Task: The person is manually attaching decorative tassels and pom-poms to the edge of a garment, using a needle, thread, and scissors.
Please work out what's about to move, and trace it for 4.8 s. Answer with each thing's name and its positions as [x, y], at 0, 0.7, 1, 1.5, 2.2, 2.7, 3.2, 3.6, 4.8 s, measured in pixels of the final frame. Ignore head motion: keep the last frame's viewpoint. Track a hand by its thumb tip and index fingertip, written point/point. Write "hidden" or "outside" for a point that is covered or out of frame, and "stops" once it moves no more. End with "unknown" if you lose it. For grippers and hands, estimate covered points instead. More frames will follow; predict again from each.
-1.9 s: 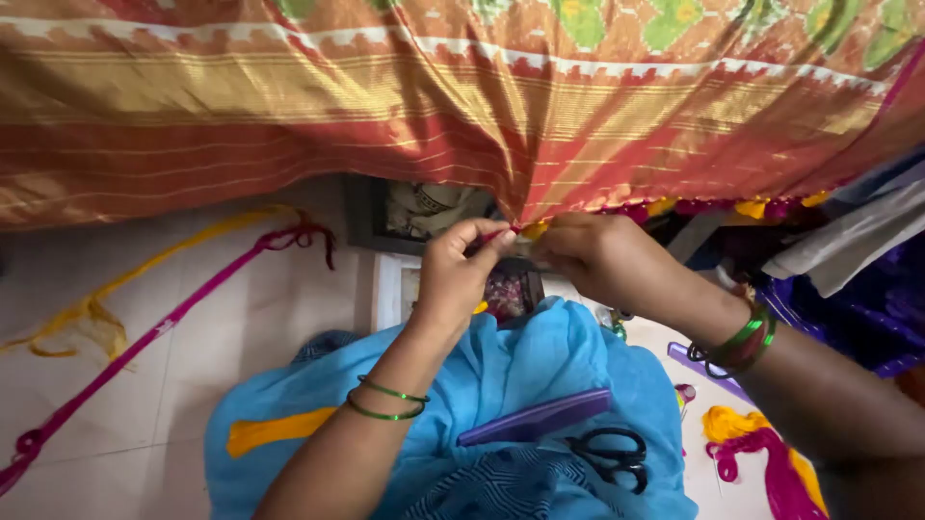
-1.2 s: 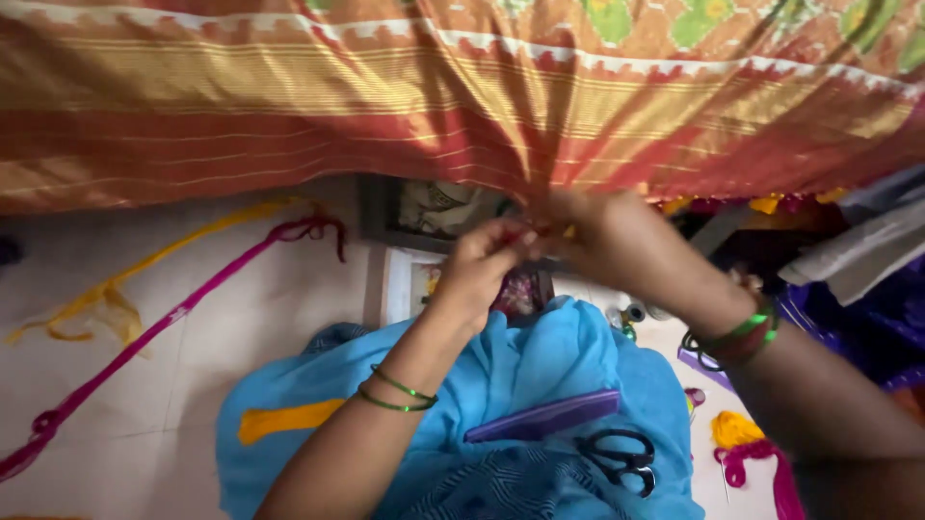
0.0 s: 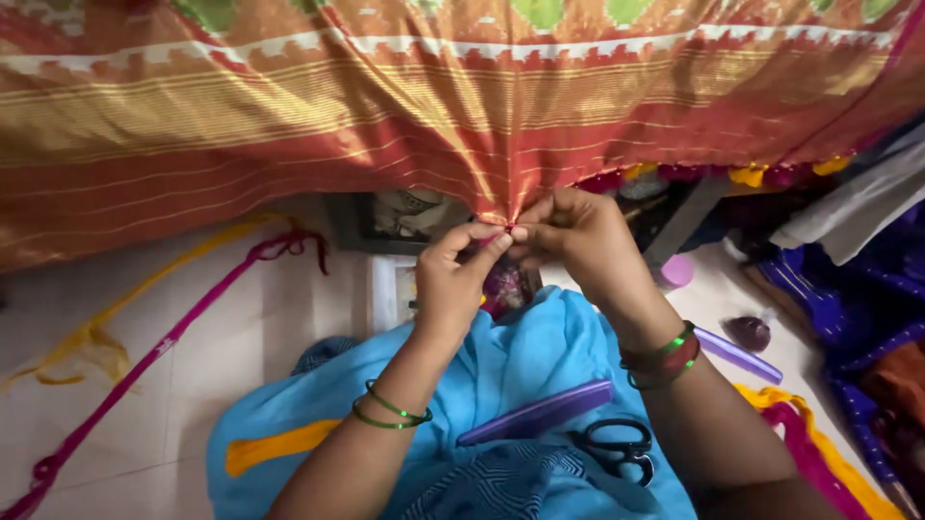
orange and gold silk saree: [484, 98] [491, 104] [488, 106] [482, 107] [479, 107] [472, 105] [477, 106] [477, 106] [468, 113]
magenta thread bundle: [494, 241] [501, 267] [502, 276] [490, 269] [485, 270] [489, 266] [490, 267] [487, 265] [483, 259]
left hand: [502, 237]/[499, 231] [482, 214]/[476, 235] [502, 242]/[487, 249] [483, 219]/[492, 245] [456, 214]/[473, 224] [451, 209]/[456, 204] [476, 226]/[472, 243] [471, 213]/[490, 219] [500, 253]/[499, 243]
right hand: [523, 227]/[522, 225] [520, 232]/[519, 240] [518, 230]/[515, 237] [516, 228]/[514, 233] [509, 228]/[507, 232] [509, 227]/[507, 234] [511, 228]/[509, 232] [508, 227]/[509, 237] [522, 260]/[511, 243]

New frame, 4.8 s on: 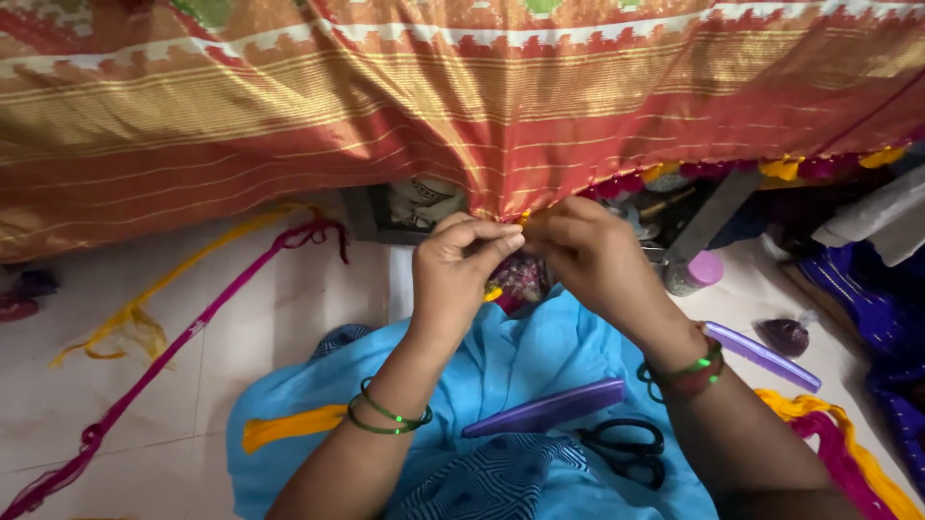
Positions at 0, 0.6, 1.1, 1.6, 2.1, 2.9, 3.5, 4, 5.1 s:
magenta thread bundle: [499, 246] [507, 275] [506, 247] [508, 263] [509, 263] [500, 258] [498, 251] [504, 271] [513, 267]
left hand: [516, 240]/[515, 229] [498, 229]/[497, 232] [509, 236]/[510, 234] [525, 264]/[524, 248] [488, 235]/[504, 210] [484, 211]/[479, 211] [506, 227]/[501, 223] [494, 228]/[492, 227] [487, 212]/[483, 213]
right hand: [538, 247]/[527, 229] [523, 239]/[505, 220] [526, 239]/[524, 224] [523, 251]/[527, 248] [532, 233]/[535, 223] [541, 228]/[525, 224] [528, 216]/[525, 203] [511, 232]/[496, 211] [541, 223]/[554, 228]

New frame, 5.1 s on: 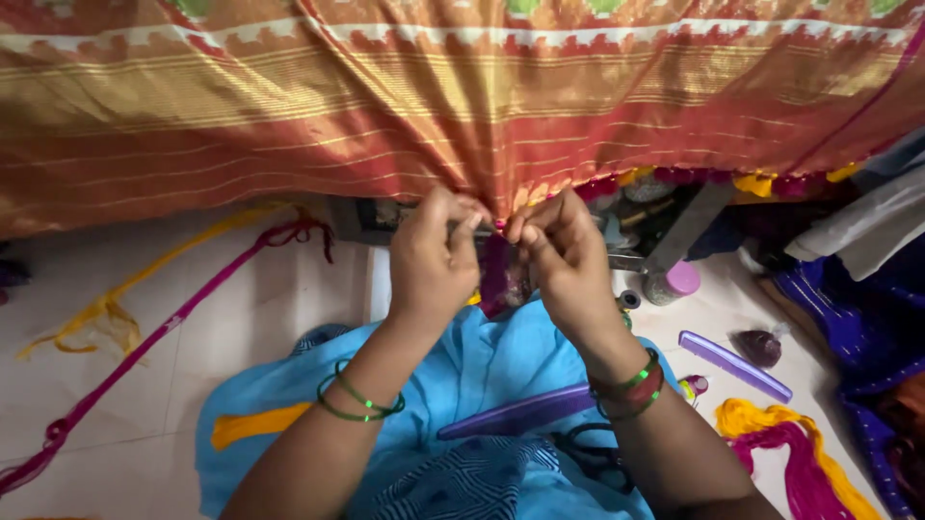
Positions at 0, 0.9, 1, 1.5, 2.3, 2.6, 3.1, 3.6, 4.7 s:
orange and gold silk saree: [474, 98] [522, 87] [522, 87] [522, 87] [451, 69] [463, 67] [429, 64] stops
magenta thread bundle: [494, 269] [473, 244] [473, 244] [473, 244] [473, 244] [473, 244] [455, 224] [461, 219] [490, 278]
black-handled scissors: [587, 454] [585, 459] [596, 462] [631, 400] [590, 312] [642, 279] [614, 239] [580, 214] [549, 443]
left hand: [470, 213]/[467, 215] [476, 229]/[475, 229] [474, 221]/[474, 221] [457, 204]/[454, 207] [382, 152]/[376, 148] [392, 157]/[391, 135] [475, 180]/[480, 182] [471, 198]/[485, 205] [496, 249]/[511, 255]
right hand: [523, 226]/[536, 231] [638, 509]/[629, 473] [660, 517]/[656, 479] [665, 464]/[659, 451] [606, 369]/[627, 356] [662, 338]/[677, 318] [653, 295]/[659, 260] [629, 250]/[609, 218] [576, 379]/[554, 345]

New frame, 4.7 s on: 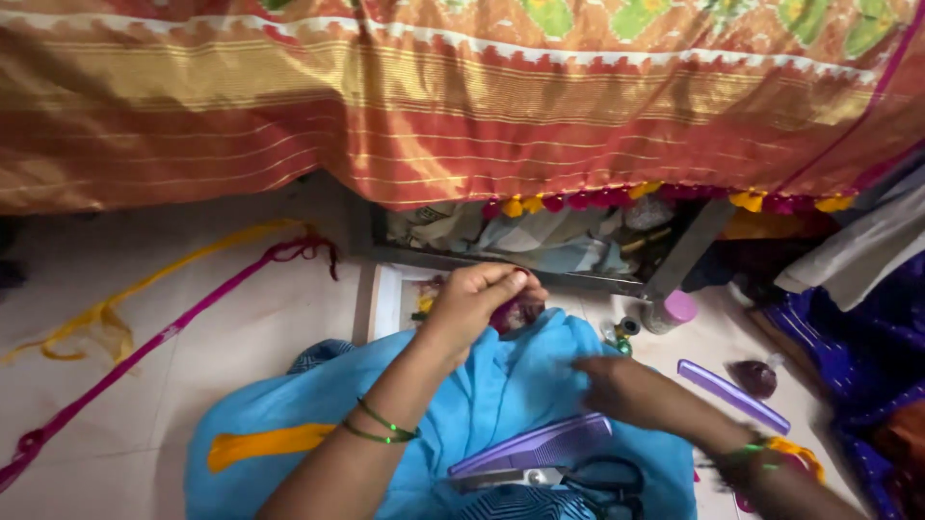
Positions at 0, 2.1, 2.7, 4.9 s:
magenta thread bundle: [509, 303] hidden [442, 331] hidden
left hand: [515, 275]/[529, 282] [408, 112]/[420, 98] [388, 284]/[408, 289] unknown
right hand: [587, 412]/[566, 376] [827, 181]/[856, 149] [490, 386]/[476, 363] [580, 299]/[576, 288]

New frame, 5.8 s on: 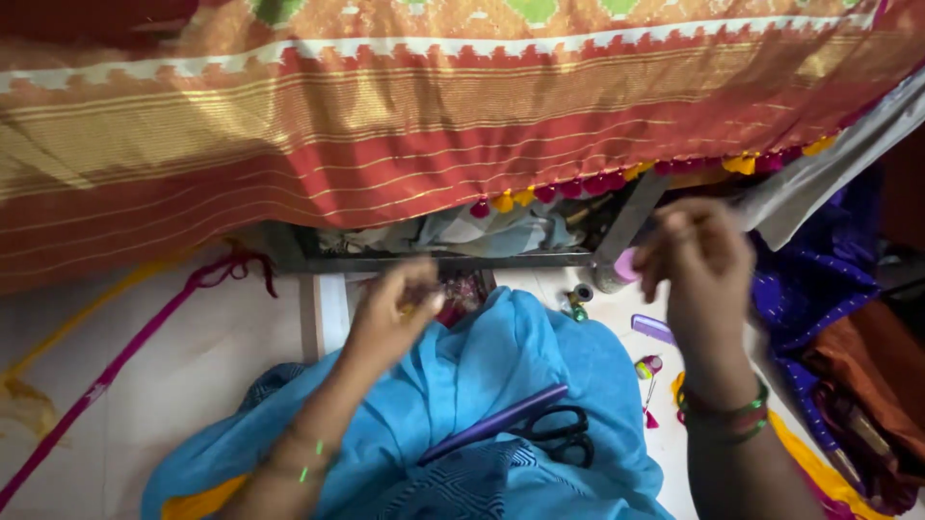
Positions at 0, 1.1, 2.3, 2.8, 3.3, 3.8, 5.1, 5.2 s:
magenta thread bundle: hidden hidden hidden hidden [460, 297] [477, 273] stops
thin metal hook needle: [668, 231] [541, 250] hidden hidden [487, 226] [519, 222] [524, 199] [519, 204]
left hand: [438, 297]/[431, 276] [483, 197]/[512, 206] [470, 254]/[473, 241] [474, 258]/[474, 254] [471, 237]/[493, 255] [475, 228]/[489, 247] [469, 226]/[489, 237] [470, 228]/[486, 236]
right hand: [680, 211]/[679, 204] [542, 274]/[541, 268] [505, 259]/[505, 248] [503, 253]/[501, 249] [508, 259]/[500, 244] [507, 231]/[509, 222] [524, 197]/[528, 192] [513, 210]/[520, 202]

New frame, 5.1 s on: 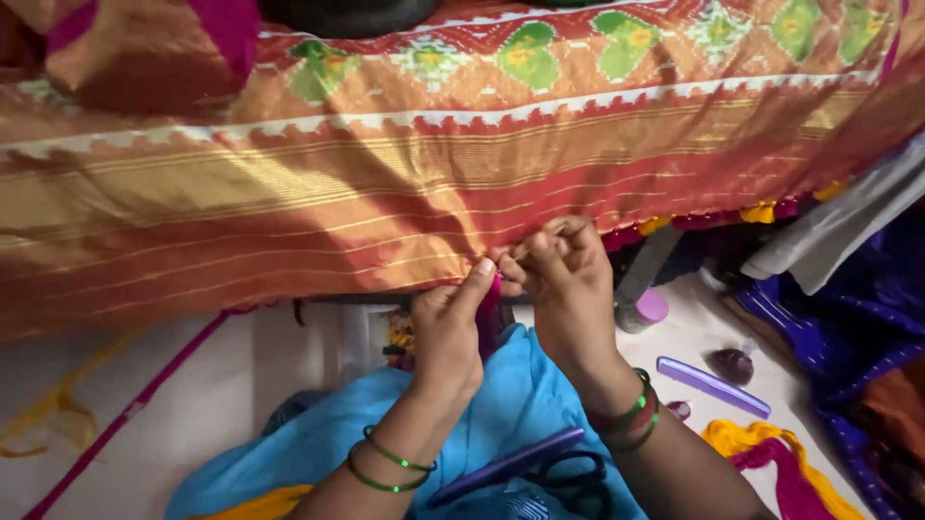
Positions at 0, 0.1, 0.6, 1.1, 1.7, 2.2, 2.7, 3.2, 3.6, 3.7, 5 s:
orange and gold silk saree: [484, 162] [482, 159] [491, 157] [479, 157] [480, 163] [465, 157] [470, 193] [467, 159] [459, 152] [457, 148] [449, 148]
magenta thread bundle: [490, 311] [492, 306] [499, 312] [545, 219] [535, 350] [489, 288] [499, 296] [472, 280] [486, 293] [480, 290] [484, 299]
large purple comb: [509, 465] [509, 465] [509, 465] [509, 465] [509, 465] [509, 465] [509, 465] [504, 442] [581, 280] [569, 320] [476, 458]
thin metal hook needle: [538, 240] [533, 245] [544, 236] [709, 136] hidden hidden hidden hidden hidden hidden hidden
left hand: [486, 265]/[504, 275] [486, 265]/[502, 273] [488, 258]/[511, 266] [473, 256]/[485, 251] [478, 298]/[489, 283] [485, 283]/[500, 286] [493, 249]/[494, 238] [492, 236]/[502, 249] [486, 241]/[497, 252] [486, 242]/[499, 259] [481, 264]/[501, 279]
right hand: [538, 237]/[542, 233] [527, 250]/[534, 243] [543, 229]/[541, 232] [699, 120]/[719, 128] [644, 376]/[625, 387] [516, 254]/[499, 270] [503, 272]/[498, 275] [515, 443]/[495, 432] [569, 280]/[540, 254] [564, 313]/[530, 304] [507, 431]/[490, 405]

